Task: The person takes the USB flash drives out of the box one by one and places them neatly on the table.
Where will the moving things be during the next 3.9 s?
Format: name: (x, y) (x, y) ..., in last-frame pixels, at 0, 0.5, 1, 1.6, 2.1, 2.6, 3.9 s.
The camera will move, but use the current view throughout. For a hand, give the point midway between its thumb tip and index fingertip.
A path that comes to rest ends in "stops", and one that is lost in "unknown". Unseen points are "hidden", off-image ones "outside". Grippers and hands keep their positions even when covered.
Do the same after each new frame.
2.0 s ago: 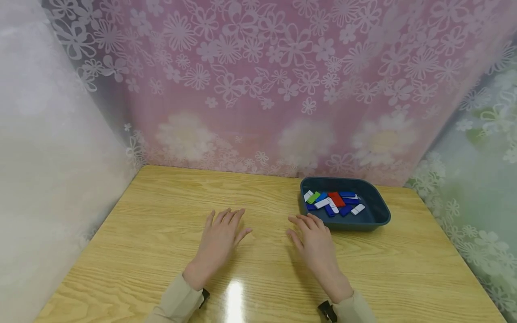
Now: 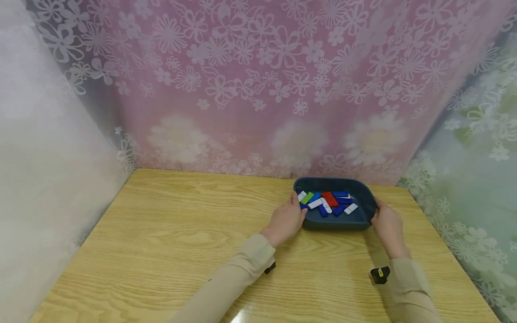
dark teal plastic box: (335, 205) (335, 204) (332, 205) (330, 205) (323, 205) (315, 205) (296, 204)
left hand: (306, 200) (305, 200) (302, 200) (299, 200) (293, 200) (285, 200) (263, 199)
right hand: (382, 204) (382, 204) (379, 204) (377, 205) (371, 206) (363, 206) (341, 205)

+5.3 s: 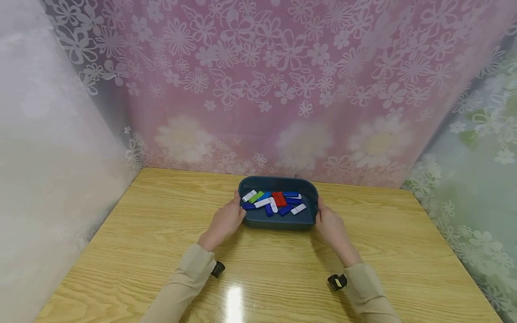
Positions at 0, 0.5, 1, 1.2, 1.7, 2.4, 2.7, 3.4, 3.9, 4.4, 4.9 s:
right hand: (325, 204) (319, 204) (316, 203) (316, 203) (316, 204) (308, 197) (294, 211) (292, 221) stops

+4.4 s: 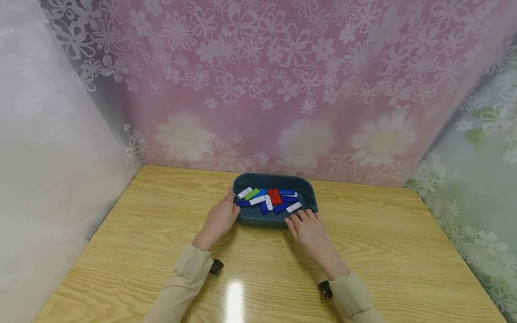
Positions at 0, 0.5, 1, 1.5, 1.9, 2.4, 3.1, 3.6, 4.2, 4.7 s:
white USB flash drive: (258, 200) (258, 200) (258, 200) (261, 198) (262, 198) (262, 196) (251, 199) (228, 209) (219, 238) (214, 246)
left hand: (240, 196) (243, 190) (265, 192) (266, 199) (266, 199) (268, 195) (259, 196) (237, 203) (228, 232) (225, 241)

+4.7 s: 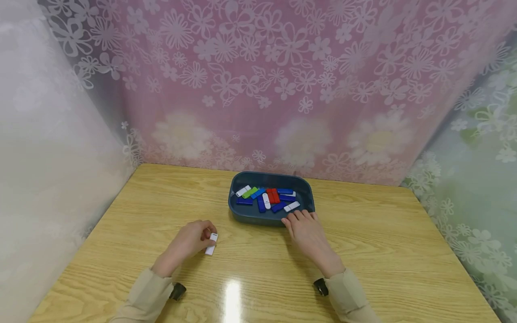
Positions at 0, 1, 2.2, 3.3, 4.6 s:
dark blue USB flash drive: (245, 202) (245, 202) hidden hidden (256, 203)
left hand: (222, 238) (228, 213) (257, 198) (256, 196) (263, 202)

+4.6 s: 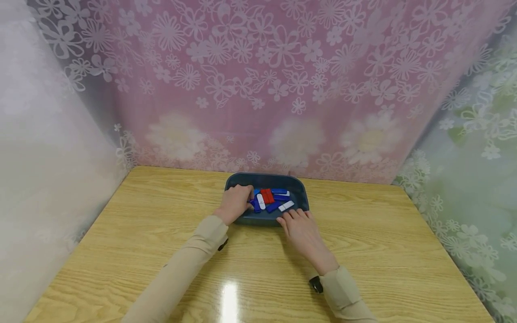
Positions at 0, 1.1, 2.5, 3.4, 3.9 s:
dark blue USB flash drive: (251, 204) (224, 215) (216, 242) (213, 251) (213, 251)
left hand: (258, 202) (235, 210) (226, 240) (225, 232) (233, 208)

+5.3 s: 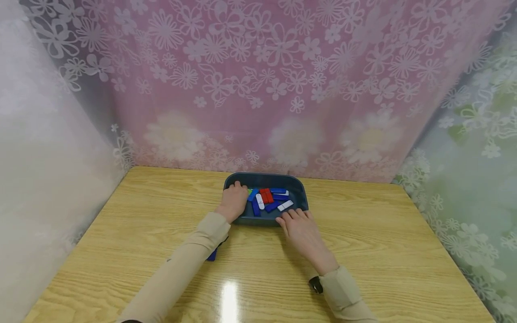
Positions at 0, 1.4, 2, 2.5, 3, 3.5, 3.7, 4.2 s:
white USB flash drive: hidden (250, 184) (234, 213) (228, 234) (224, 238) (223, 239) (224, 244) (221, 250)
left hand: (249, 193) (259, 183) (247, 206) (240, 228) (235, 233) (235, 236) (235, 241) (234, 241)

